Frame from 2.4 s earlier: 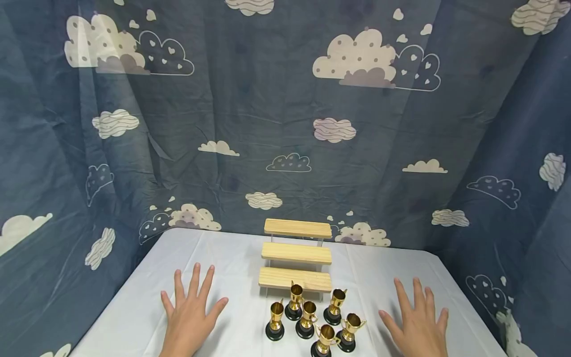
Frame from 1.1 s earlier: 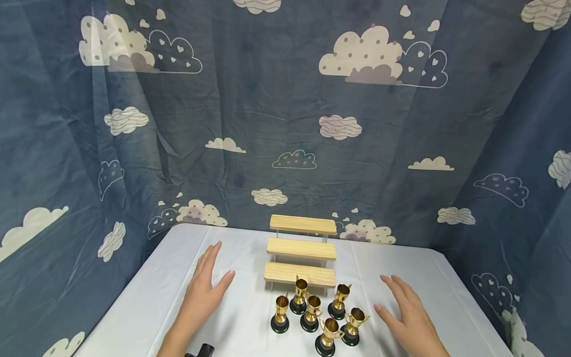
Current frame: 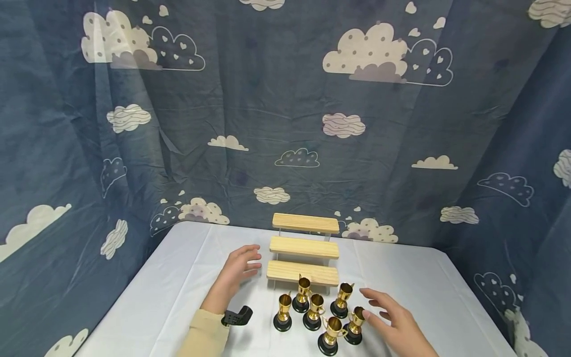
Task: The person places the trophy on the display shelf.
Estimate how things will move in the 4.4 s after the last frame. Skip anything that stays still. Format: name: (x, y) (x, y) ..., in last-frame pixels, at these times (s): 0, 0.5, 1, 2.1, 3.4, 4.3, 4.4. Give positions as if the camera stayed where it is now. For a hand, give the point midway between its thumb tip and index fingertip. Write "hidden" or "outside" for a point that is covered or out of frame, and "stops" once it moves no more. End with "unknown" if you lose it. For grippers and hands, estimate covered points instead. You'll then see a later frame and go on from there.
small gold trophy with black base: (355, 326) (355, 326) (355, 326) (357, 326) (359, 316) (356, 289) (355, 283)
left hand: (266, 247) (275, 258) (277, 264) stops
right hand: (366, 298) (361, 306) (359, 307) (361, 311) (364, 300) (361, 273) (360, 269)

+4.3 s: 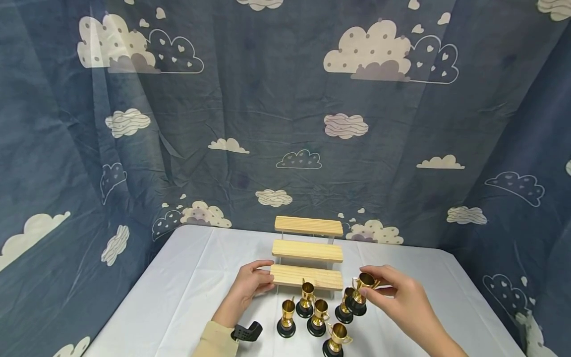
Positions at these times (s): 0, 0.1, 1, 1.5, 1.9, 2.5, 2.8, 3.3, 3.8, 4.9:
small gold trophy with black base: (360, 295) (360, 289) (354, 267) (350, 256) (346, 248) (336, 238) (332, 233) (324, 221) (316, 216) (307, 207)
right hand: (365, 278) (365, 274) (362, 252) (357, 242) (353, 235) (342, 225) (338, 220) (329, 209) (321, 204) (311, 196)

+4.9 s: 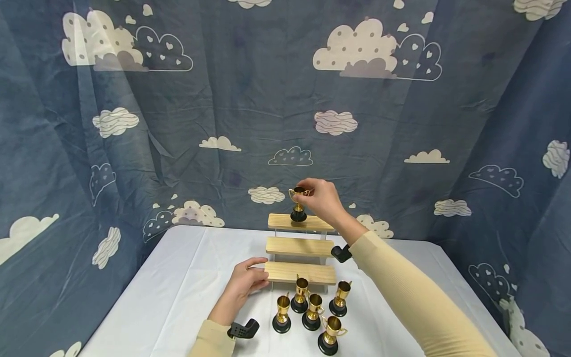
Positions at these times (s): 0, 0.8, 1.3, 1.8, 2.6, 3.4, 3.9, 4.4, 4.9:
right hand: (303, 192) (307, 195) (305, 196) (305, 197) (305, 196) (317, 190) (327, 193) (329, 206) (330, 222)

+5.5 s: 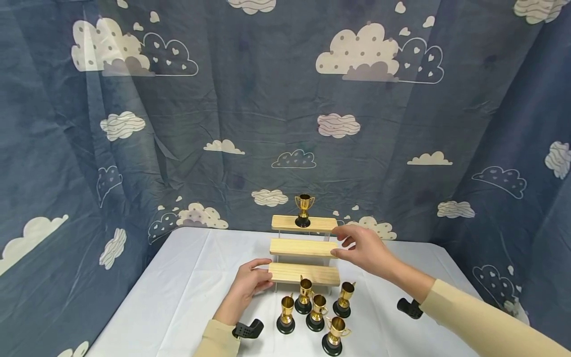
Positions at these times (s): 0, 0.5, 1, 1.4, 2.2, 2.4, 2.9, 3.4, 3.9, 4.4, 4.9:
small gold trophy with black base: (344, 299) (344, 299) (344, 299) (344, 299) (344, 299) (344, 299) (344, 301) (344, 298) (346, 291) (345, 279) (343, 274)
right hand: (338, 242) (342, 260) (345, 272) (348, 279) (349, 287) (350, 288) (351, 290) (351, 286) (352, 280) (351, 268) (349, 264)

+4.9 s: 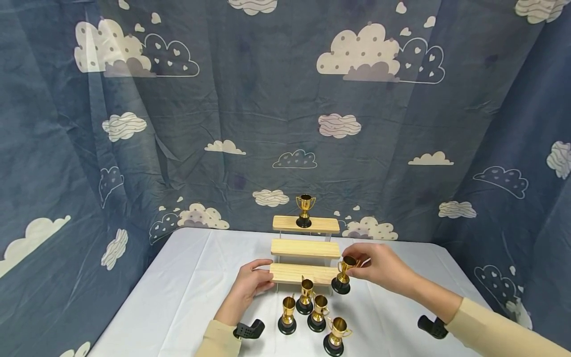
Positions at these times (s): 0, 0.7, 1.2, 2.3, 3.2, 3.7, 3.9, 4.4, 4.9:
small gold trophy with black base: (344, 275) (336, 268) (330, 261) (318, 246) (303, 237) (294, 234) (292, 232) stops
right hand: (350, 264) (344, 257) (338, 251) (325, 235) (310, 226) (301, 222) (299, 221) (297, 221) (294, 223)

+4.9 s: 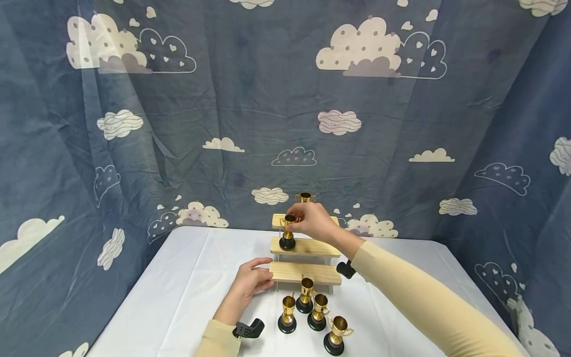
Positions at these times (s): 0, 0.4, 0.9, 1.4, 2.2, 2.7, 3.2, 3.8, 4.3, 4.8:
right hand: (294, 222) (293, 224) (293, 224) (294, 219) (303, 215) (321, 222) (336, 244) (347, 264) (349, 285) (349, 306)

